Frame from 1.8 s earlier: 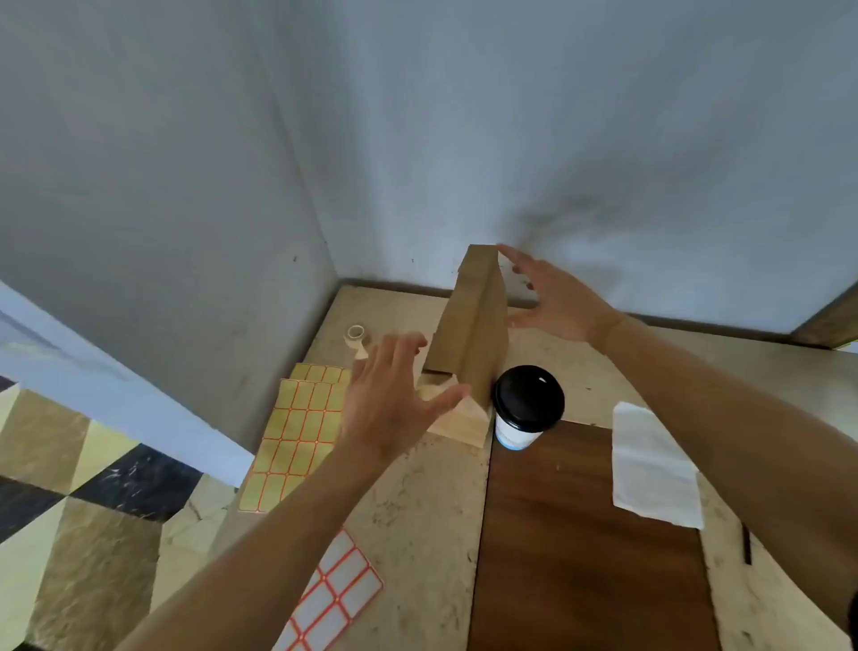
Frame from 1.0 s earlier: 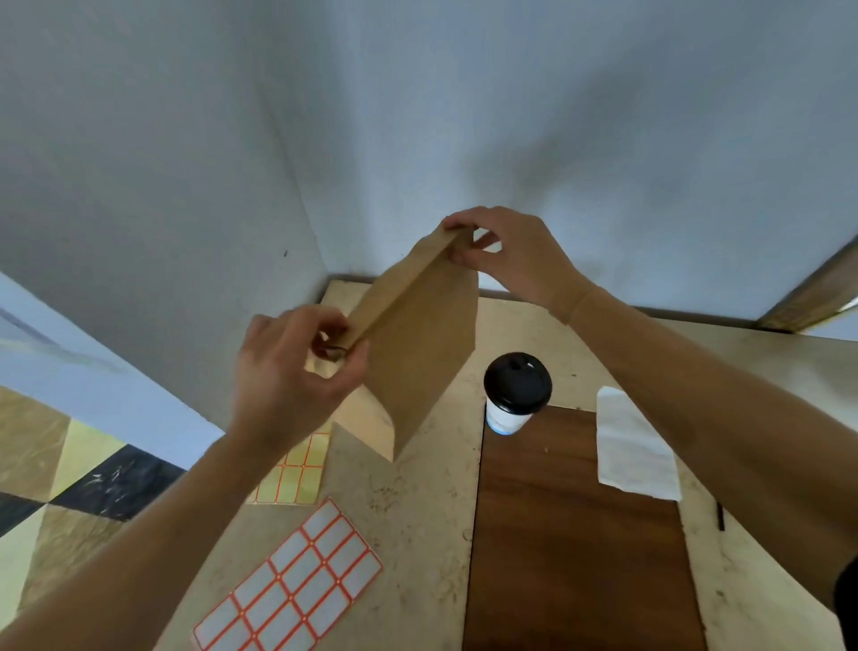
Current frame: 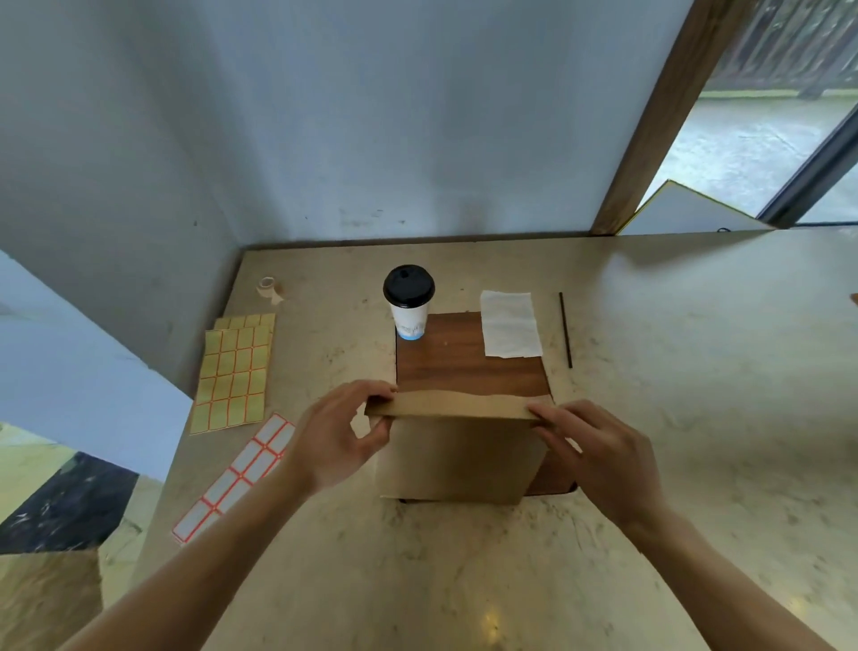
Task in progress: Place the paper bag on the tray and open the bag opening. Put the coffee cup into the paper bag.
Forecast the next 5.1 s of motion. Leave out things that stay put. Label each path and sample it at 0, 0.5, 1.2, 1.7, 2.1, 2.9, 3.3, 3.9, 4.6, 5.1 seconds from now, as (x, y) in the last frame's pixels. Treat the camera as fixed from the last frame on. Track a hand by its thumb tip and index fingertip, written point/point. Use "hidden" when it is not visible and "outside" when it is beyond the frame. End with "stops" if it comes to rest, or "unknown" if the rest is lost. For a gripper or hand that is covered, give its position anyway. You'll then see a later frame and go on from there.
brown paper bag: (460, 447) (457, 451) (457, 445) (458, 444) (458, 438) (462, 417) (468, 418) (474, 429) stops
left hand: (388, 424)/(395, 395) (413, 421)/(410, 383) (408, 434)/(405, 420) (439, 415)/(420, 425) (441, 438)/(432, 407) (425, 469)/(436, 361) (446, 460)/(458, 392) (441, 477)/(453, 365) (426, 477)/(450, 362) (428, 481)/(452, 365)
right hand: (541, 431)/(535, 407) (500, 420)/(495, 387) (511, 426)/(514, 426) (495, 410)/(522, 437) (471, 425)/(465, 423) (480, 473)/(465, 368) (481, 476)/(464, 366) (458, 404)/(442, 332) (407, 324)/(381, 268) (407, 299)/(392, 258)

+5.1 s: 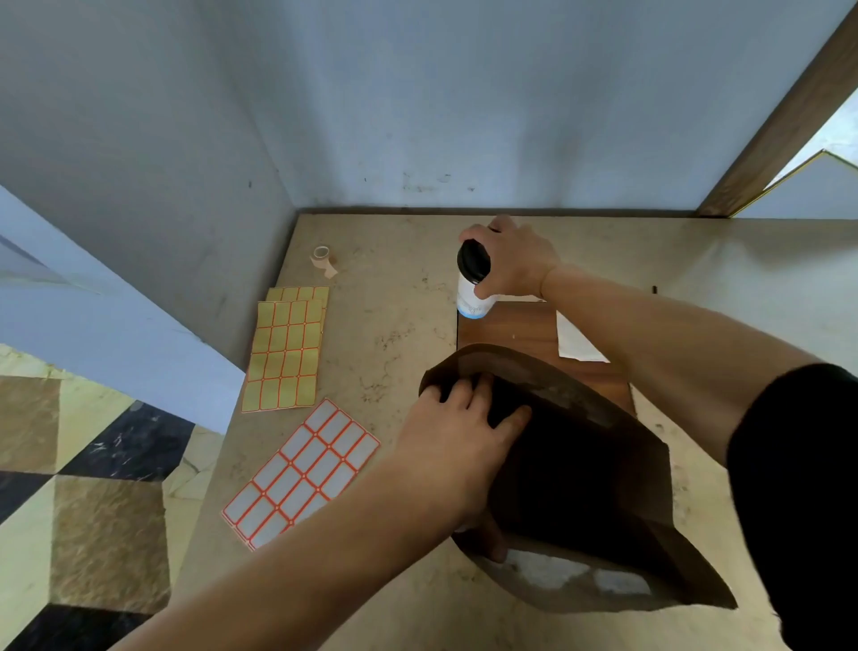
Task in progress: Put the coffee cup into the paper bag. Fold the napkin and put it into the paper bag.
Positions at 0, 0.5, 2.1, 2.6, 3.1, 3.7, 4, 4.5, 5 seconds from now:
brown paper bag: (570, 483) (555, 469) hidden hidden (528, 448) (541, 461) (526, 466) stops
white coffee cup with black lid: (476, 276) (661, 342) hidden hidden (509, 478) stops
white paper napkin: (576, 342) (576, 342) (576, 342) (576, 342) (576, 342) (576, 342) (576, 342) (576, 342) (588, 323)
right hand: (481, 292)/(466, 240) (658, 378)/(617, 226) unknown

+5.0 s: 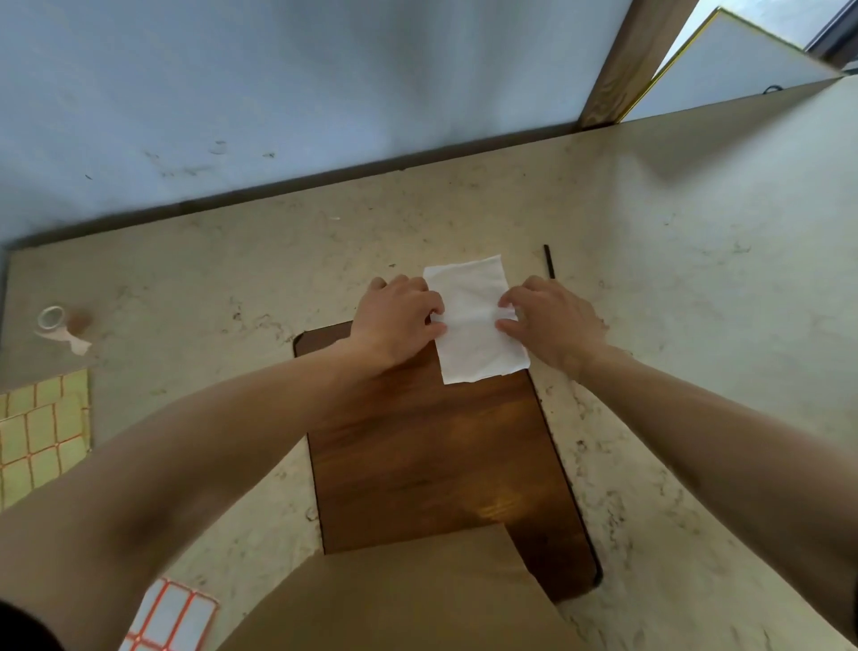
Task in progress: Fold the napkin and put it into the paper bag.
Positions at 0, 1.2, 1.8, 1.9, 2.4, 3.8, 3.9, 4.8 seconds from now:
brown paper bag: (409, 597) (409, 597) (409, 597) (409, 597) (437, 609) (468, 586) (461, 585) (447, 562)
white paper napkin: (475, 319) (408, 443) outside outside outside hidden hidden (463, 631)
left hand: (443, 317)/(440, 310) (301, 347)/(293, 356) outside unknown
right hand: (498, 316)/(501, 301) (472, 426)/(485, 363) outside outside outside (441, 592)/(440, 575) (430, 597)/(427, 586) outside

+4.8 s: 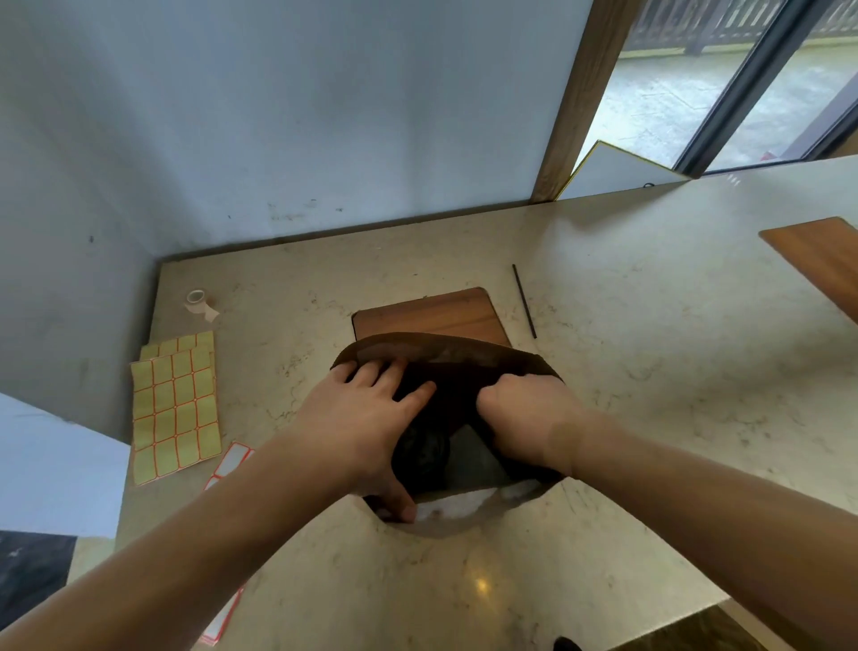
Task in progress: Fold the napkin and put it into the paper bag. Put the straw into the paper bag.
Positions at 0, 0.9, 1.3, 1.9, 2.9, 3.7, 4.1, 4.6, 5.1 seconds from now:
brown paper bag: (459, 430) (431, 451) (431, 451) (431, 451) (431, 451) (442, 446) (444, 429) (453, 427) (462, 429)
thin black straw: (524, 301) (524, 301) (524, 301) (528, 305) (461, 276) (393, 342) (394, 356) hidden hidden
left hand: (421, 501)/(440, 364) (520, 309)/(523, 307) (498, 287)/(504, 288) (520, 289)/(520, 290) (434, 265)/(437, 261) (437, 448)/(433, 417) (421, 503)/(414, 389) (423, 508)/(414, 377) (427, 503)/(416, 370)
right hand: (496, 416)/(485, 414) (564, 292)/(559, 298) (547, 310)/(552, 311) (539, 321)/(546, 323) (480, 280)/(481, 276) (435, 382)/(430, 382) (433, 410)/(429, 401) (473, 437)/(466, 430) (459, 411)/(454, 412)

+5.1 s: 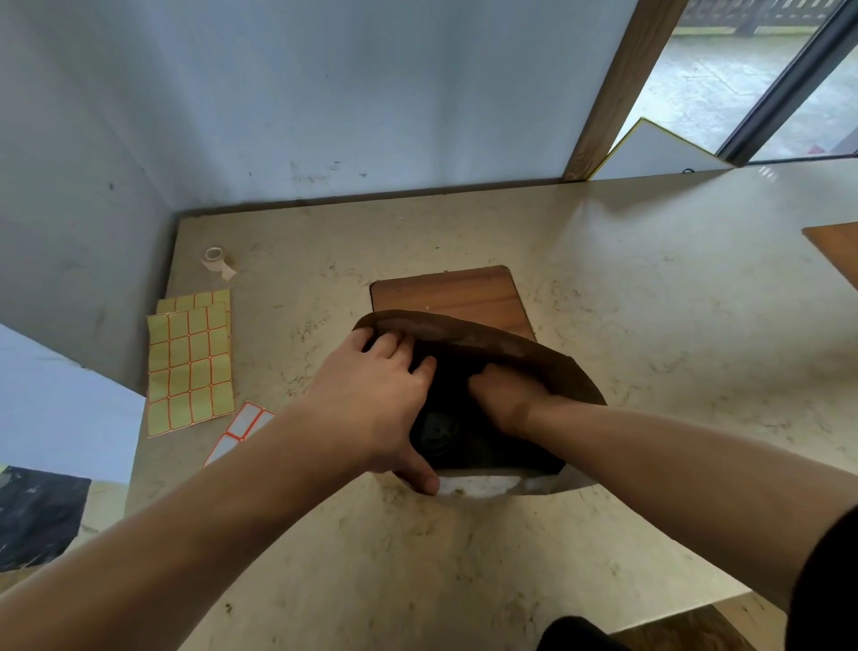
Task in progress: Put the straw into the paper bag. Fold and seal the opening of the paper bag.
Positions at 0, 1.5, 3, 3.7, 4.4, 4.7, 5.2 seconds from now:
brown paper bag: (476, 407) (471, 410) (454, 405) (453, 415) (453, 431) (454, 431) (449, 426)
left hand: (446, 476)/(441, 341) (444, 473)/(453, 338) (412, 444)/(403, 335) (405, 391)/(412, 359) (469, 421)/(453, 404) (461, 414)/(451, 409) (369, 410)/(369, 404)
right hand: (478, 388)/(472, 388) (494, 399)/(490, 393) (550, 438)/(541, 361) (538, 383)/(529, 348) (483, 416)/(478, 408) (487, 411)/(479, 408) (536, 403)/(532, 399)

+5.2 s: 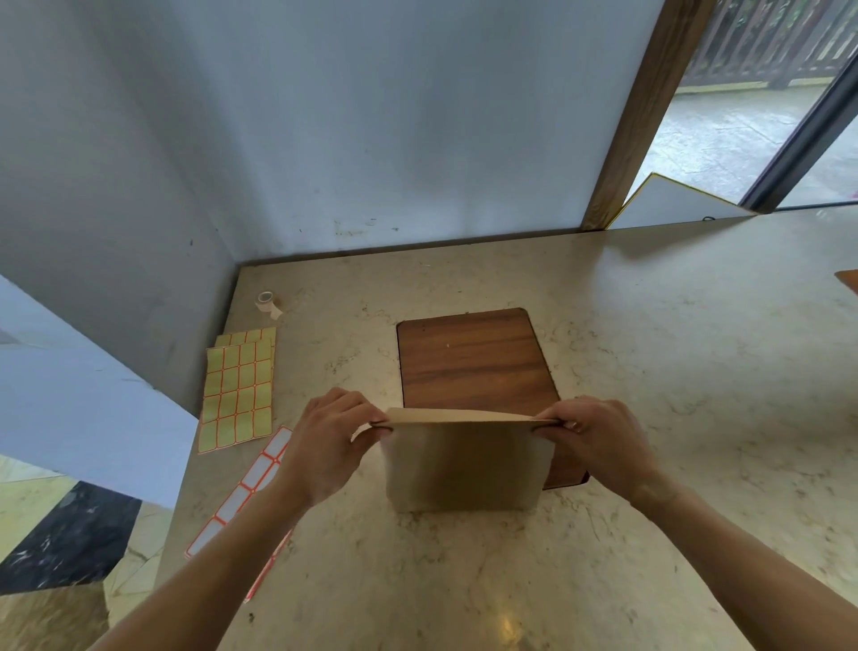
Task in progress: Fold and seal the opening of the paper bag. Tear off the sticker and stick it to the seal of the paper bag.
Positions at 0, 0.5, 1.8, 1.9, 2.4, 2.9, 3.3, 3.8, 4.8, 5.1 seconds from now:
brown paper bag: (466, 460) (469, 445) (511, 409) stops
white sticker sheet with red borders: (245, 493) (245, 493) (245, 493) (245, 493) (245, 493) (228, 524) (211, 524) (146, 583) (221, 631) (231, 629)
left hand: (384, 430)/(384, 425) (392, 413)/(388, 412) (229, 514)/(228, 498) (207, 530)/(203, 516) (221, 549)/(191, 537) (216, 539)/(193, 532) (196, 513)/(193, 511) (160, 488)/(155, 481) (225, 536)/(235, 522) (219, 535)/(232, 530)
right hand: (536, 429)/(531, 425) (543, 409)/(536, 403) (307, 478)/(303, 464) (286, 489)/(282, 472) (282, 508)/(271, 447) (284, 524)/(244, 458) (231, 505)/(218, 475) (195, 496)/(191, 501) (246, 516)/(225, 526) (251, 515)/(221, 534)

